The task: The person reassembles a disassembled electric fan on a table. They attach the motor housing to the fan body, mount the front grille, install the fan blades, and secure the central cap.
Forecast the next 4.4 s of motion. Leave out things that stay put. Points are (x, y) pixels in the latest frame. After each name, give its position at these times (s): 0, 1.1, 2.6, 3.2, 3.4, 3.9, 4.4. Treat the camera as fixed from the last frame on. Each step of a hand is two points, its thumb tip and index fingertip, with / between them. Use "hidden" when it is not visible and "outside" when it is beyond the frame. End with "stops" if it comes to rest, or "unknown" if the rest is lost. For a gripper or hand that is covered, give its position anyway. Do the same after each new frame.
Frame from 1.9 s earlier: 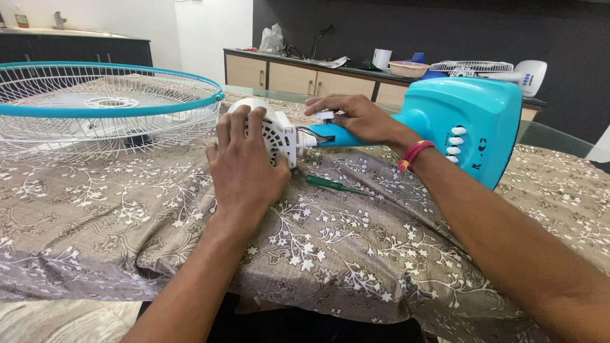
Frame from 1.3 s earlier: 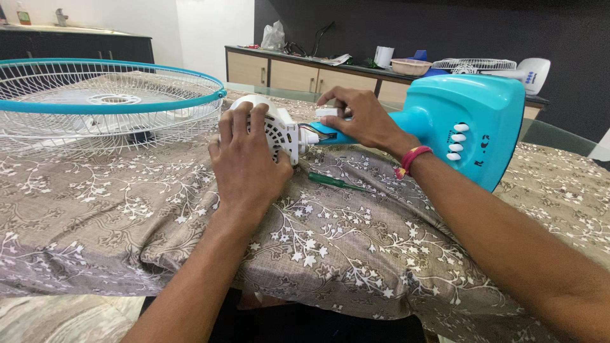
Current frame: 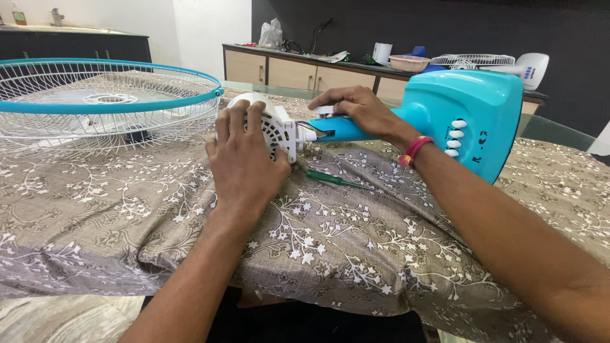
right hand: (337, 108)/(313, 107) (316, 124)/(321, 98) (339, 77)/(327, 81) (340, 76)/(330, 87) (346, 71)/(339, 92) (348, 72)/(342, 88) (357, 96)/(343, 92)

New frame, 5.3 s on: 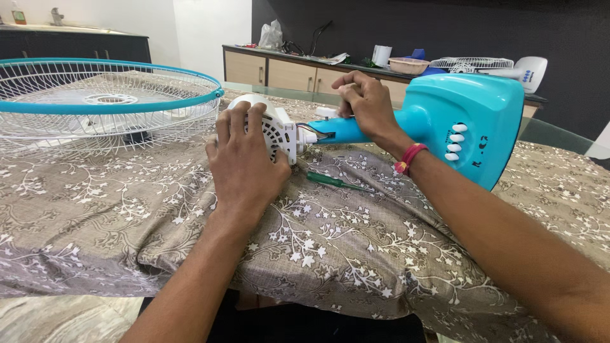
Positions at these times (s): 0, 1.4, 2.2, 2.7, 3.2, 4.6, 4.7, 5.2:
right hand: (343, 89)/(335, 89) (325, 104)/(331, 103) (325, 102)/(316, 108) (316, 115)/(322, 105) (325, 107)/(326, 105) (330, 114)/(332, 110) (340, 112)/(331, 109) (320, 119)/(321, 111)

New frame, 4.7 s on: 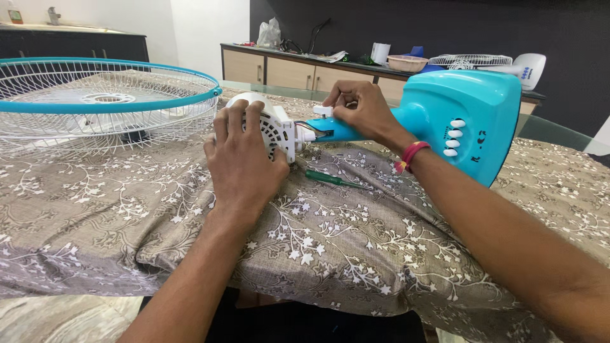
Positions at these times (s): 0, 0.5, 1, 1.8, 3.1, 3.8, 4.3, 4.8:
right hand: (338, 110)/(330, 108) (319, 117)/(319, 109) (320, 110)/(309, 96) (323, 95)/(319, 108) (346, 74)/(341, 105) (331, 109)/(318, 95) (333, 95)/(319, 100) (318, 115)/(320, 99)

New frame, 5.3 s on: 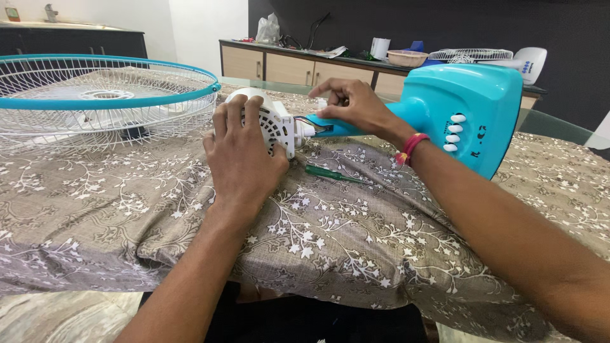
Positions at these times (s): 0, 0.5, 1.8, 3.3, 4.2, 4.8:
right hand: (320, 116)/(314, 98) (312, 113)/(321, 89) (313, 104)/(333, 116) (307, 103)/(317, 108) (308, 99)/(319, 105) (309, 110)/(325, 101)

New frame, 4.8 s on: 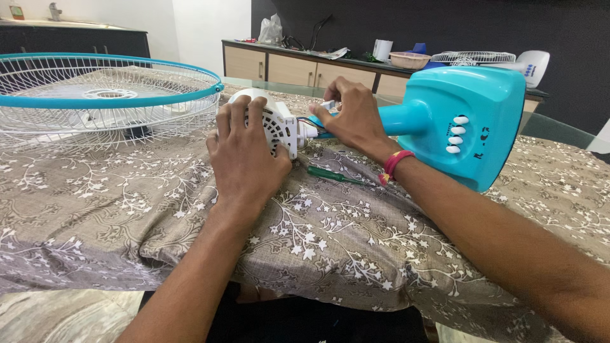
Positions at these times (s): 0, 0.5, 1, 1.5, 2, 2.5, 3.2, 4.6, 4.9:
right hand: (312, 110)/(328, 102) (335, 101)/(328, 90) (316, 108)/(328, 89) (322, 98)/(323, 96) (329, 87)/(324, 95) (313, 111)/(318, 94) (318, 109)/(323, 100) (329, 106)/(325, 98) (330, 113)/(308, 109)

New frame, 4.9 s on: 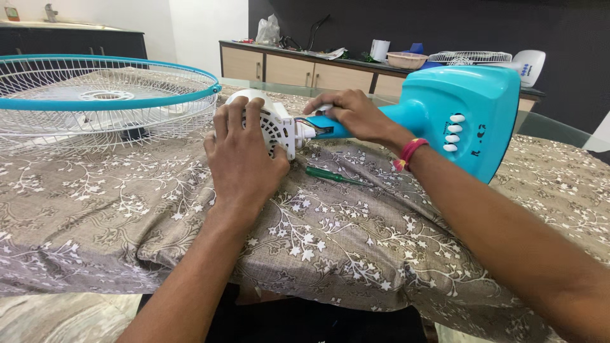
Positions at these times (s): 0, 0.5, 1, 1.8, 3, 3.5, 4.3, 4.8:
right hand: (327, 113)/(306, 110) (316, 117)/(310, 83) (477, 94)/(537, 50) (446, 116)/(507, 80) (435, 129)/(495, 85) (437, 121)/(498, 89) (431, 136)/(494, 84) (437, 132)/(498, 92)

